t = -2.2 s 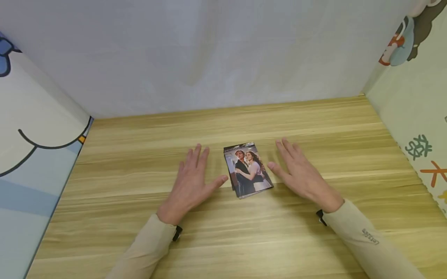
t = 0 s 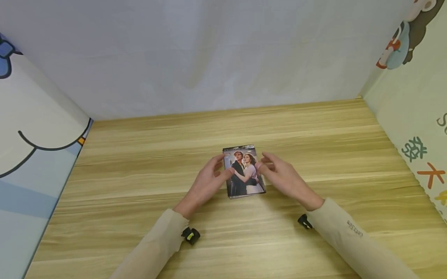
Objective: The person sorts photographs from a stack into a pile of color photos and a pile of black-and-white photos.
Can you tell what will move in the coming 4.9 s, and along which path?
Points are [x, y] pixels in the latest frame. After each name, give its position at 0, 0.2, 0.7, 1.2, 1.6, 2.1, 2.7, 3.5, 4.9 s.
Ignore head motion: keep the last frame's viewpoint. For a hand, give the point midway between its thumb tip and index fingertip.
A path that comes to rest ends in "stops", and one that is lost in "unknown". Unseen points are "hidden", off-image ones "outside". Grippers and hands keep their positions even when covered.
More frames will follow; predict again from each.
color photo of an embracing couple: [244, 173] [244, 172] [245, 172] [244, 173] [244, 173] [244, 172] [241, 168] [241, 163] [222, 161]
left hand: [226, 160] [224, 159] [222, 160] [226, 163] [228, 163] [228, 164] [224, 162] [221, 163] [201, 165]
right hand: [255, 156] [256, 155] [254, 163] [254, 166] [254, 166] [251, 167] [251, 157] [255, 158] [237, 159]

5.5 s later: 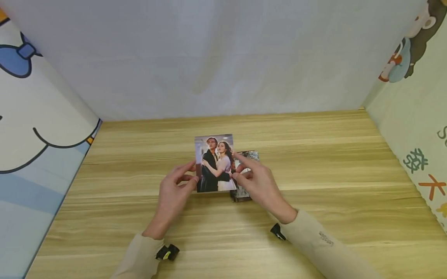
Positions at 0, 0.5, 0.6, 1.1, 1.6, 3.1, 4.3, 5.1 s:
color photo of an embracing couple: [215, 163] [207, 165] [205, 165] [196, 166] [192, 170] [186, 179] stops
left hand: [195, 167] [188, 168] [186, 168] [178, 169] [175, 171] [170, 180] [174, 174] [219, 170]
right hand: [230, 163] [223, 165] [222, 165] [213, 167] [208, 170] [198, 184] [204, 177] [248, 164]

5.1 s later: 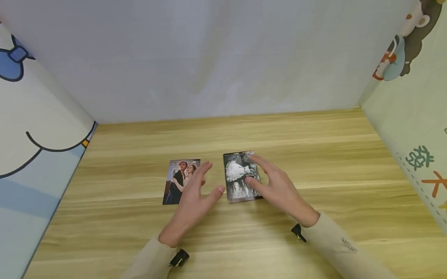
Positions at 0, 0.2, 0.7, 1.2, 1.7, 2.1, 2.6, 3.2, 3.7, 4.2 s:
black-and-white photo of a figure in a white dress: [243, 176] [243, 176] [243, 176] [244, 176] [244, 176] [243, 176] [243, 176] [244, 170] [246, 169] [247, 164]
left hand: [216, 171] [221, 171] [230, 174] [232, 176] [234, 178] [234, 178] [233, 177] [227, 171] [226, 169] [227, 167]
right hand: [244, 165] [252, 165] [255, 167] [252, 171] [250, 173] [250, 173] [251, 173] [254, 169] [257, 168] [259, 165]

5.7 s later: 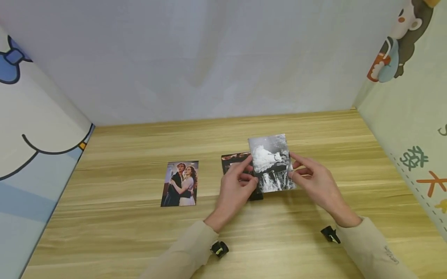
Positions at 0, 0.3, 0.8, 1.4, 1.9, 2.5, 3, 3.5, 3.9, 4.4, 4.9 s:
black-and-white photo of a figure in a white dress: [272, 163] [277, 163] [285, 164] [289, 166] [289, 169] [288, 172] stops
left hand: [250, 165] [256, 166] [262, 167] [264, 169] [266, 171] [267, 173] [268, 174] [269, 175] [270, 180] [270, 171] [247, 166]
right hand: [283, 162] [288, 163] [295, 163] [298, 165] [297, 167] [295, 169] [294, 171] [294, 172] [295, 173] [297, 166] [294, 160]

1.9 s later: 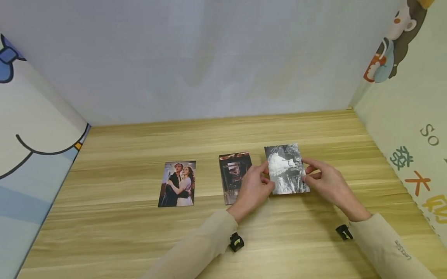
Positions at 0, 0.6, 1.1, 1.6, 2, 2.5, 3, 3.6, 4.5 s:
left hand: [264, 171] [265, 173] [265, 174] [266, 175] [268, 180] [268, 171] [244, 166] [226, 170] [227, 177]
right hand: [294, 167] [293, 168] [291, 170] [291, 172] [292, 172] [295, 165] [292, 160] [275, 163] [255, 171]

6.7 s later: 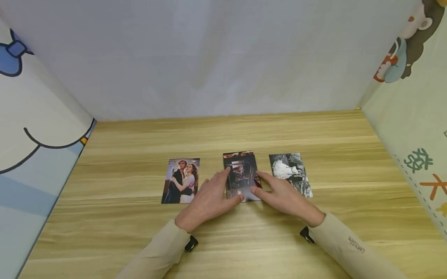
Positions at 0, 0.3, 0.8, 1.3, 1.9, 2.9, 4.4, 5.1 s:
dark color photo of an interior scene: [242, 178] [242, 179] [243, 174] [243, 171] [241, 169] [235, 168] [208, 185] [195, 189]
right hand: [250, 176] [250, 176] [253, 174] [255, 172] [255, 169] [249, 170] [224, 183] [210, 186]

